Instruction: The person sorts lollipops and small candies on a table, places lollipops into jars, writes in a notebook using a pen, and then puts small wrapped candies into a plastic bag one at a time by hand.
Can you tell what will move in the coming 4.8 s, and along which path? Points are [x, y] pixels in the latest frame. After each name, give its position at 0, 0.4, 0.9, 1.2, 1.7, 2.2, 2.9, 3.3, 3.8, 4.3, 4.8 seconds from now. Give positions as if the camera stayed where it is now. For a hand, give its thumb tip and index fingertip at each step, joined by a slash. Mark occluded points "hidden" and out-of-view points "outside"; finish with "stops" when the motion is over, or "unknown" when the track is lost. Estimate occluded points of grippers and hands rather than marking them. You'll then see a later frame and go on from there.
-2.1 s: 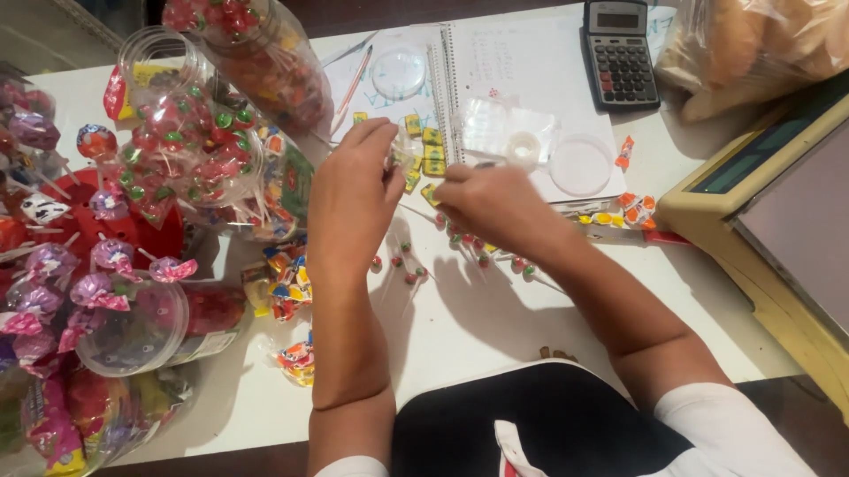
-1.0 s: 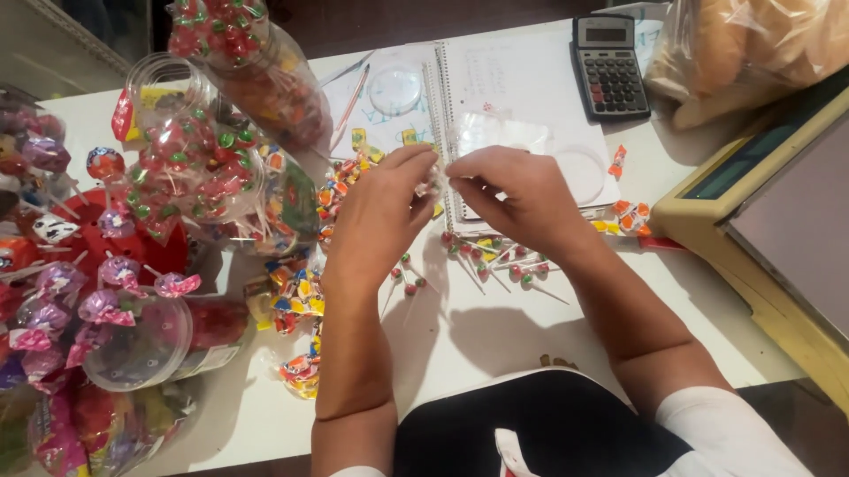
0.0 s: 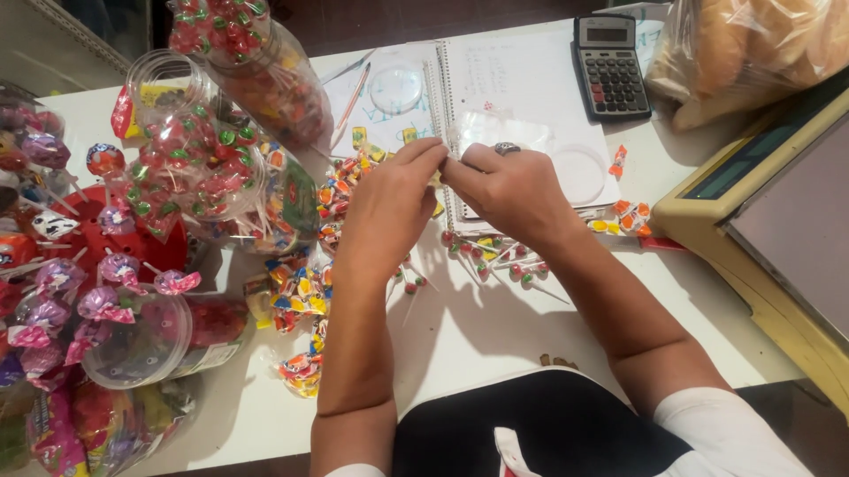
small clear plastic bag of lollipops: [436, 179] [418, 174] [394, 167] [402, 167] [407, 173] [437, 184] [446, 187] [445, 178] stops
small red-green lollipop: hidden hidden [403, 261] [402, 263] [416, 229] [442, 186] hidden hidden hidden hidden hidden
left hand: [426, 188]/[446, 158] [433, 187]/[450, 150] [386, 179]/[393, 139] [395, 177]/[403, 140] [401, 185]/[411, 146] [426, 199]/[443, 159] [435, 197]/[455, 156] [432, 194]/[452, 146] [427, 189]/[448, 140] [436, 184]/[459, 141] [429, 182]/[449, 134]
right hand: [460, 171]/[449, 168] [450, 177]/[445, 169] [433, 289]/[422, 272] [426, 268]/[417, 260] [449, 217]/[444, 215] [458, 183]/[459, 173] [462, 186]/[455, 177] [465, 166]/[453, 155] [460, 167]/[454, 166] [462, 168]/[451, 165] [458, 177]/[442, 165]

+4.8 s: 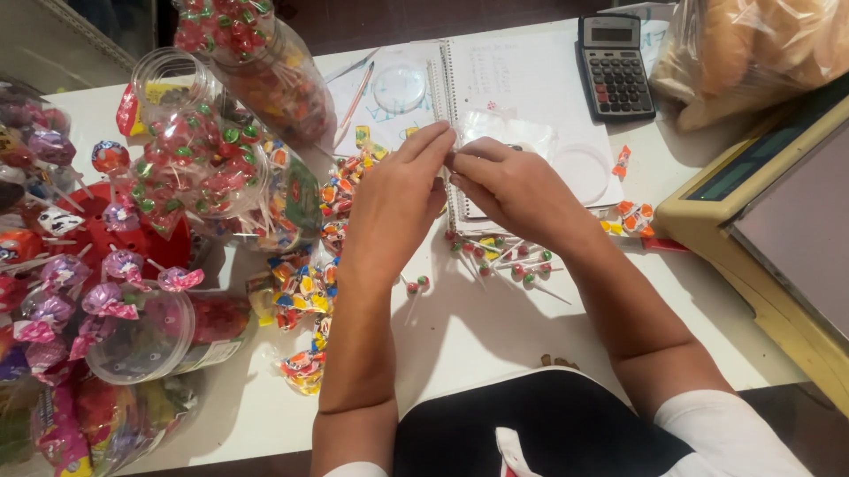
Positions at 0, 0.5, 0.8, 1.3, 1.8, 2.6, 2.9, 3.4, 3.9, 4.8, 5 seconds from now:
small clear plastic bag of lollipops: [446, 175] [456, 156] [404, 157] [396, 167] [407, 183] [407, 218] [408, 223] [418, 224] [413, 218] [410, 210] [411, 210]
small red-green lollipop: [423, 281] [423, 281] [423, 281] [414, 276] [429, 256] [451, 208] [445, 209] [431, 216] [420, 214] hidden hidden
left hand: [433, 182]/[453, 134] [445, 178]/[470, 136] [396, 172]/[402, 135] [397, 174]/[403, 144] [396, 174]/[402, 168] [391, 192]/[404, 183] [404, 202]/[410, 203] [414, 209]/[406, 215] [401, 203]/[400, 209] [398, 189]/[396, 192] [402, 189]/[400, 190]
right hand: [462, 177]/[446, 165] [465, 172]/[462, 170] [438, 210]/[434, 196] [414, 300]/[418, 305] [439, 256]/[430, 258] [464, 202]/[457, 200] [460, 202]/[455, 202] [449, 216]/[444, 220] [437, 217]/[437, 219] [421, 193]/[420, 196] [422, 195]/[420, 197]

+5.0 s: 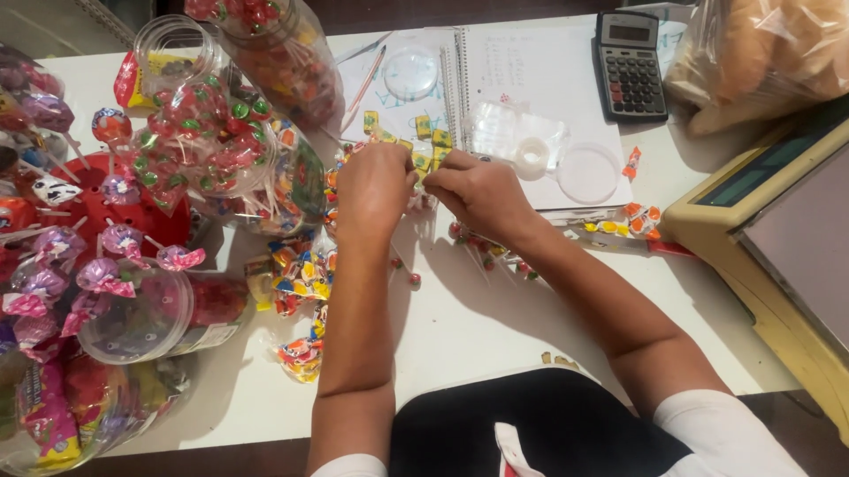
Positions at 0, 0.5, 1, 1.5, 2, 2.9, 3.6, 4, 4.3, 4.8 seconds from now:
small red-green lollipop: [414, 280] [414, 280] [414, 280] [410, 263] [430, 245] [427, 210] [428, 201] hidden hidden hidden
right hand: [432, 185]/[430, 187] [432, 184]/[430, 180] [421, 216]/[420, 209] [421, 263]/[417, 254] [443, 245]/[434, 246] [438, 205]/[436, 200] [435, 195]/[436, 195] [436, 196]/[425, 195] [435, 187]/[427, 184] [432, 193]/[418, 193]

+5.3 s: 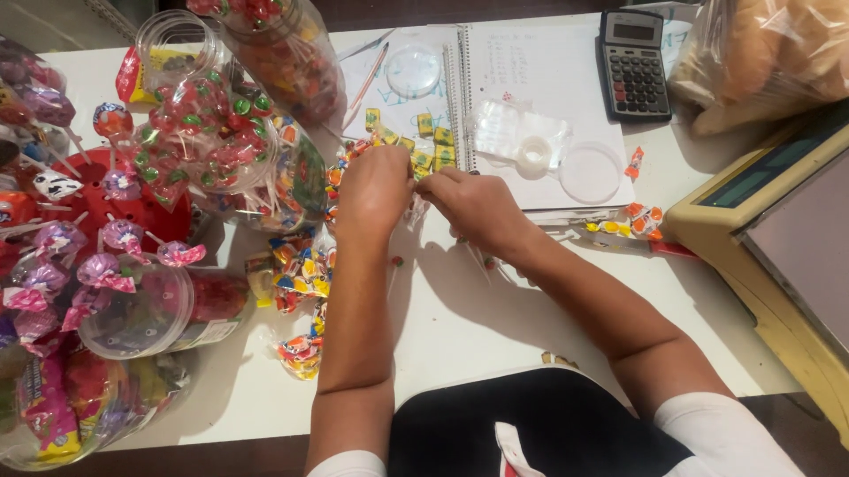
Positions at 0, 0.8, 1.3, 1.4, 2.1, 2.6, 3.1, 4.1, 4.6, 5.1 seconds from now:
small red-green lollipop: [397, 261] [397, 261] [397, 261] [397, 261] [397, 261] [397, 261] [397, 261] [395, 265] [438, 198] [436, 194]
left hand: [410, 184]/[406, 187] [407, 183]/[401, 185] [419, 181]/[411, 185] [419, 181]/[412, 185] [415, 176]/[406, 184] [407, 172]/[399, 177] [421, 188]/[433, 182] [430, 186]/[433, 186] [428, 186]/[431, 189] [422, 183]/[425, 186]
right hand: [430, 202]/[424, 195] [431, 197]/[430, 186] [431, 187]/[428, 181] [431, 188]/[428, 184] [427, 192]/[422, 182] [421, 225]/[421, 210] [443, 189]/[445, 189] [406, 289]/[413, 290] [455, 201]/[448, 196] [453, 198]/[450, 193]

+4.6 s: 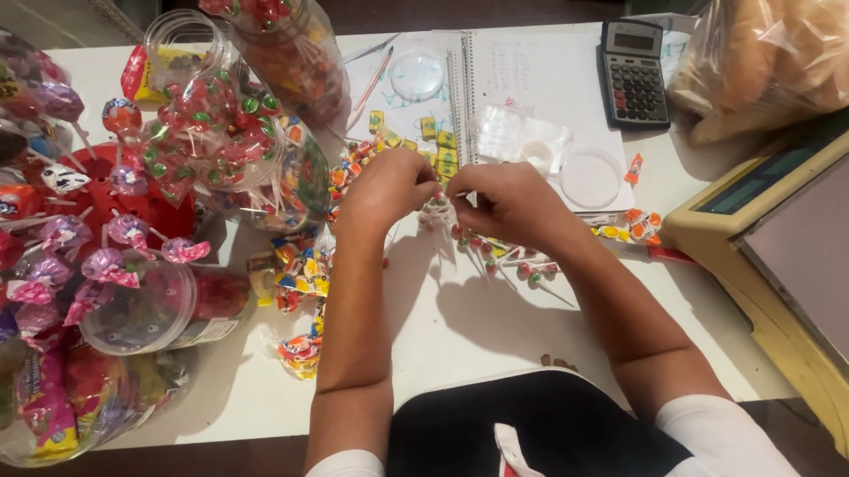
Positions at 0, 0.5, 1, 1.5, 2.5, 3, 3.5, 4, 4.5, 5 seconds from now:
small clear plastic bag of lollipops: [434, 212] [434, 209] [430, 210] [428, 211] [432, 199] [450, 167] [486, 161] [498, 205] [502, 177] [506, 152]
left hand: [431, 188]/[434, 191] [425, 185]/[428, 188] [425, 181]/[428, 184] [426, 186]/[427, 196] [427, 174]/[432, 176] [478, 178]/[482, 124] [483, 190]/[473, 163] [507, 209]/[512, 215] [522, 223]/[513, 218] [541, 178]/[493, 99]
right hand: [458, 203]/[452, 198] [456, 200]/[454, 195] [447, 198]/[447, 200] [440, 202]/[445, 204] [434, 204]/[440, 182] [473, 165]/[472, 161] [485, 162]/[486, 152] [488, 211]/[481, 167] [505, 203]/[523, 195] [556, 107]/[561, 137]

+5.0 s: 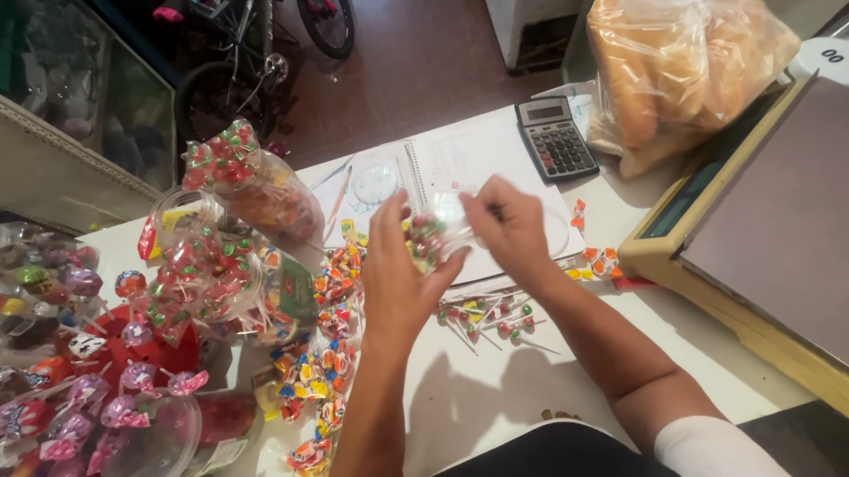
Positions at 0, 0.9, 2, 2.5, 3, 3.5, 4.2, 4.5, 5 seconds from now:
small clear plastic bag of lollipops: [432, 238] [374, 232] [343, 195] [361, 213] [360, 217] [364, 223] [374, 223] stops
left hand: [465, 253]/[409, 202] [396, 231]/[424, 234] [358, 228]/[390, 234] [373, 238]/[409, 258] [374, 245]/[405, 263] [379, 249]/[408, 267] [389, 251]/[414, 267] stops
right hand: [463, 195]/[476, 215] [424, 248]/[416, 249] [516, 361]/[497, 309] [682, 452]/[629, 432] [718, 430]/[671, 444] [715, 417]/[683, 414] [682, 455]/[670, 440] [676, 464]/[666, 458] [749, 451]/[688, 459]

